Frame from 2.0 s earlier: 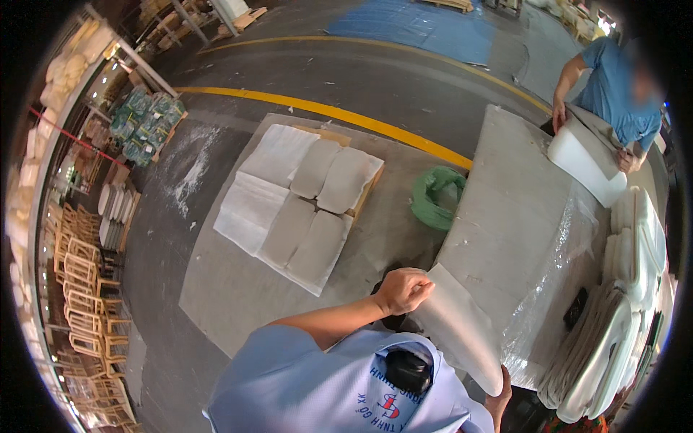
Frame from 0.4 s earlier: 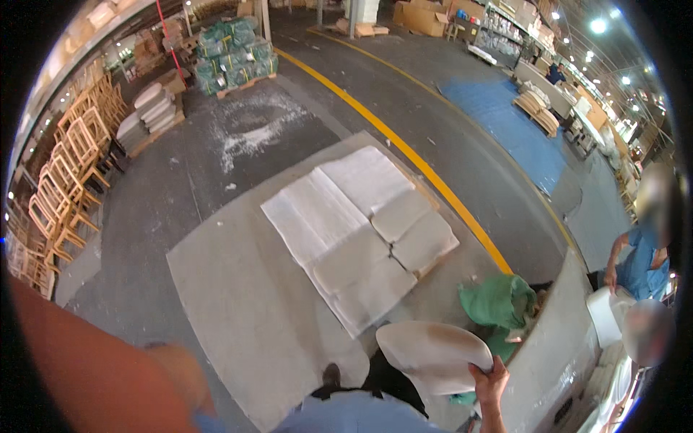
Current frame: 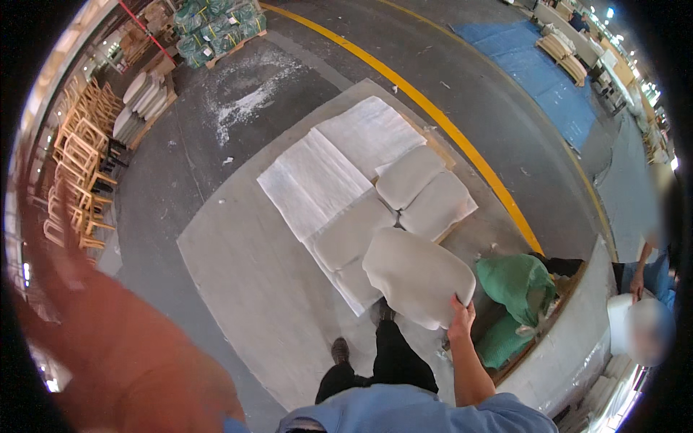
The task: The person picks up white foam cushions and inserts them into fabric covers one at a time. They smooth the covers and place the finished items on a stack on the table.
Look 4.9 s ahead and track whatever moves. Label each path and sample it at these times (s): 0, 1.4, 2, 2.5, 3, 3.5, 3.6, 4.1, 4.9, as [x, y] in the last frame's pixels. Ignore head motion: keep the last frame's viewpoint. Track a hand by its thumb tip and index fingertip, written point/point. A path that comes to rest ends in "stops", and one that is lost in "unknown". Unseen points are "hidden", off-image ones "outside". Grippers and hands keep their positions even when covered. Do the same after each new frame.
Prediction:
cushion in gray fabric cover: [418, 276] [386, 238] stops
right hand: [452, 294]/[457, 290] [402, 267]/[407, 268] [418, 278]/[434, 276] [382, 393]/[380, 394] outside outside outside outside outside

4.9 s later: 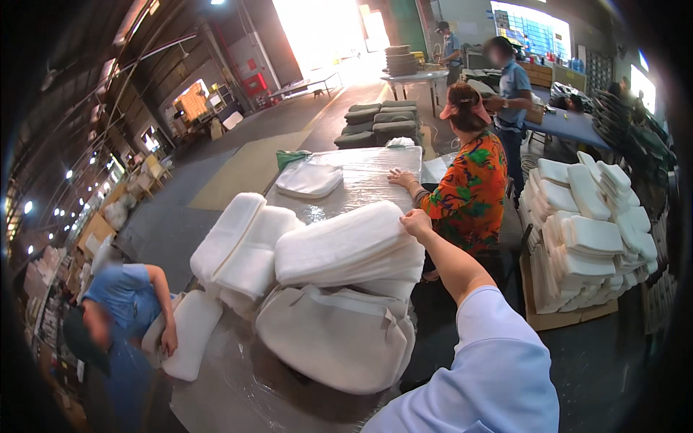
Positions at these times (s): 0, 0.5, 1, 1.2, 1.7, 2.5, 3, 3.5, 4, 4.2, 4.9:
white foam cushion: [341, 238] [344, 231] [342, 239] [342, 245] [289, 369] outside outside stops
left hand: [334, 421]/[333, 417] [331, 411]/[331, 406] [321, 414]/[323, 409] [315, 423]/[317, 418] outside outside outside outside outside outside outside
right hand: [399, 217]/[404, 219] [392, 198]/[401, 207] [380, 227]/[386, 223] [385, 236]/[395, 223] [355, 361]/[357, 331] [332, 428]/[330, 409] outside outside outside outside [309, 407]/[318, 405]

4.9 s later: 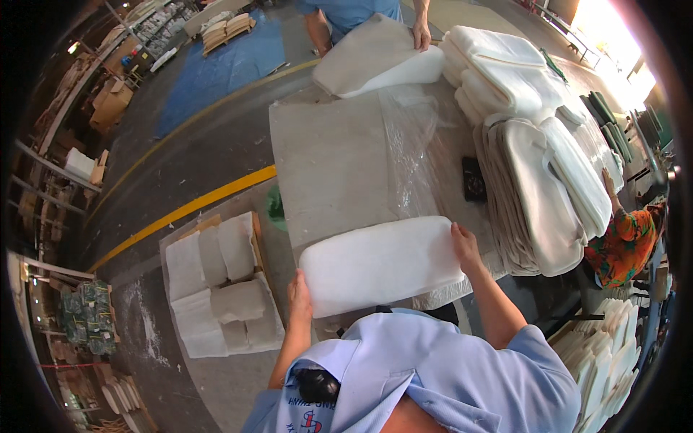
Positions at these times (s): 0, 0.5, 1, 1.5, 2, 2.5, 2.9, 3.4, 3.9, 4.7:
white foam cushion: [379, 264] [378, 278] [394, 277] [394, 282] [377, 299] [381, 293] [366, 297] [369, 305] stops
gray fabric cover: [542, 195] [542, 195] [542, 195] [549, 196] [536, 185] [566, 162] [483, 129] [382, 189] [373, 198] [387, 212]
left hand: [298, 266]/[309, 268] [273, 289]/[293, 284] [391, 292]/[383, 263] [390, 299]/[381, 271] [386, 311]/[384, 283] [388, 292]/[391, 279] [376, 304]/[377, 289] [345, 282]/[345, 252] [309, 252]/[313, 247] [307, 231]/[303, 223]
right hand: [454, 222]/[449, 227] [470, 239]/[455, 251] [465, 243]/[451, 243] [504, 173]/[519, 156] [494, 156]/[502, 148] [564, 121]/[560, 111] [544, 83]/[521, 80] [426, 144]/[399, 143] [433, 162]/[411, 161] [445, 185]/[437, 178]

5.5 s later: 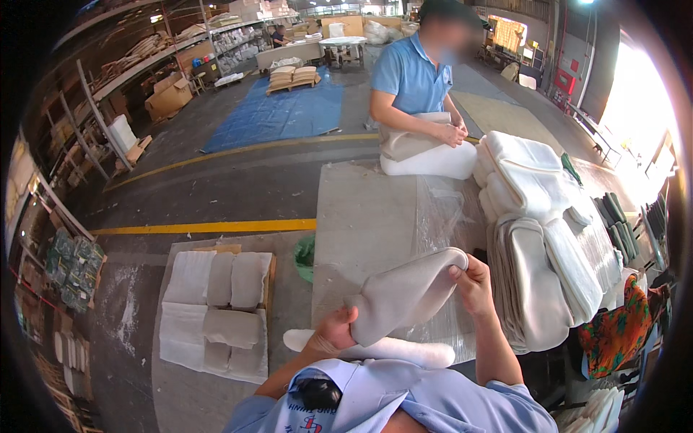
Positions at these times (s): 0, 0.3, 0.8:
gray fabric cover: [406, 294] [411, 304] [425, 302]
left hand: [349, 309]/[374, 295] [368, 302]/[393, 288] [366, 295]/[398, 283]
right hand: [450, 267]/[445, 262] [455, 275]/[452, 272] [480, 279]/[475, 273]

